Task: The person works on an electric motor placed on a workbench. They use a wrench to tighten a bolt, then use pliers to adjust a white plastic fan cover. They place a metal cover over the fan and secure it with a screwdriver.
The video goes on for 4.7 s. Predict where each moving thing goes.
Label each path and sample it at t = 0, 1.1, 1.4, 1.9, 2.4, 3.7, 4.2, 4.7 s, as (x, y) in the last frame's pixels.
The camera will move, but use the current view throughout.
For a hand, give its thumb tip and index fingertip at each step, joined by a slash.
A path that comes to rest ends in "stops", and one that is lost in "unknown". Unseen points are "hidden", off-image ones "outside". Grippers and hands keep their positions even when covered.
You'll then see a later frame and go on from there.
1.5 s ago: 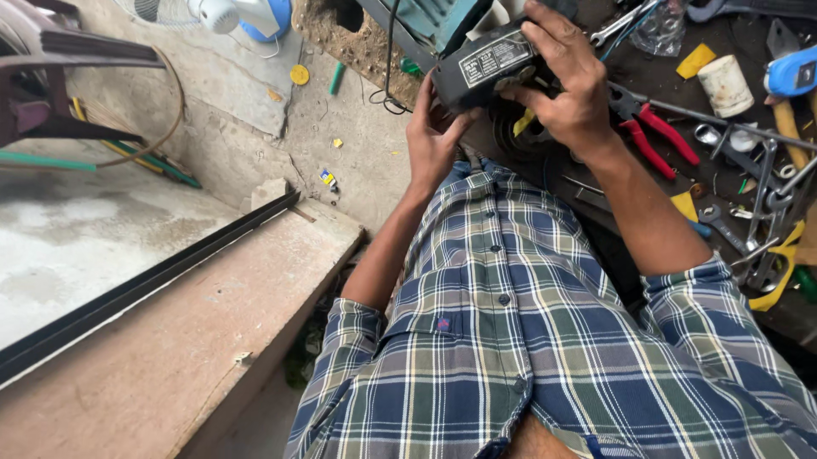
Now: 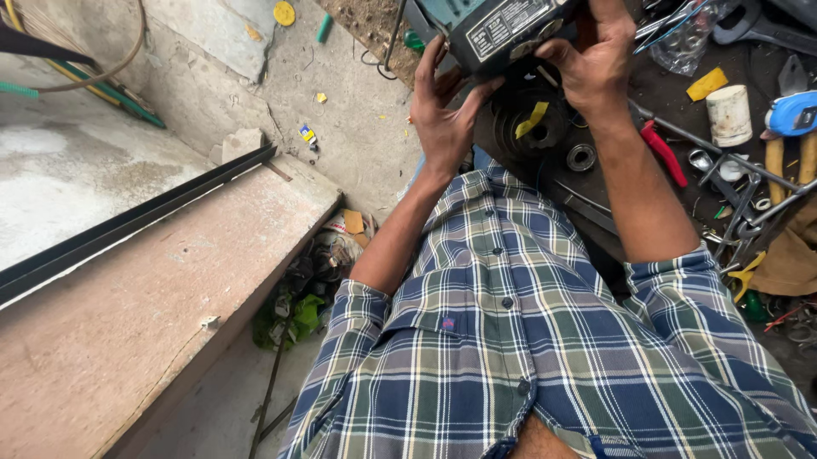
left hand: (491, 85)/(441, 40) (466, 87)/(413, 40) (460, 85)/(409, 37) (456, 77)/(412, 25) (450, 67)/(413, 12) (418, 27)/(420, 20) (395, 27)/(406, 27) (388, 30)/(395, 24)
right hand: (531, 58)/outside (484, 68)/outside (508, 102)/(527, 62) (627, 148)/(647, 134) (704, 223)/(725, 213) (554, 166)/(568, 162) (690, 273)/(698, 270) (696, 282)/(714, 278)

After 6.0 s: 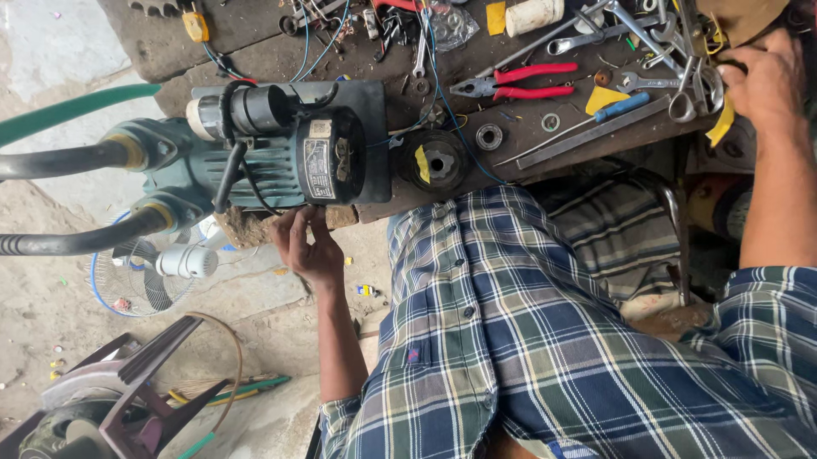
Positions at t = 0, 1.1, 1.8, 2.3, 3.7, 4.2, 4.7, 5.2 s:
left hand: (319, 209)/(311, 209) (355, 200)/(316, 147) (358, 171)/(337, 137) (358, 168)/(339, 132) (361, 171)/(347, 136) (363, 177)/(353, 144) (362, 177)/(352, 144) (363, 182)/(358, 154)
right hand: (723, 73)/(726, 57) (623, 147)/(646, 124) (358, 226)/(361, 212) (354, 226)/(355, 206) (356, 218)/(363, 204) (361, 216)/(371, 207) (361, 227)/(365, 207) (359, 217)/(373, 205)

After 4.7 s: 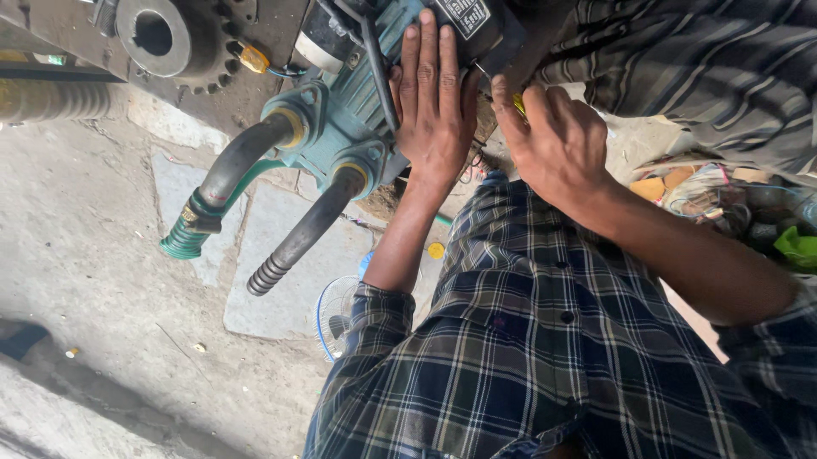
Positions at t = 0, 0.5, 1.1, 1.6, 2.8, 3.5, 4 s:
teal electric pump motor: (364, 99) (364, 99) (364, 99) (364, 99) (364, 99) (345, 176) (359, 202)
black metal fan cover with label: (475, 22) (475, 22) (475, 22) (475, 22) (475, 22) (440, 172) (438, 204)
yellow-handled screwdriver: (514, 98) (523, 102) (531, 92) hidden hidden outside outside
left hand: (474, 67)/(444, 29) (479, 70)/(457, 32) (463, 68)/(444, 33) (489, 56)/(408, 45) (417, 239)/(395, 303) (238, 289)/(265, 260) (244, 311)/(271, 288)
right hand: (513, 113)/(504, 80) (506, 97)/(509, 77) (516, 99)/(501, 96) outside outside (577, 18)/outside outside

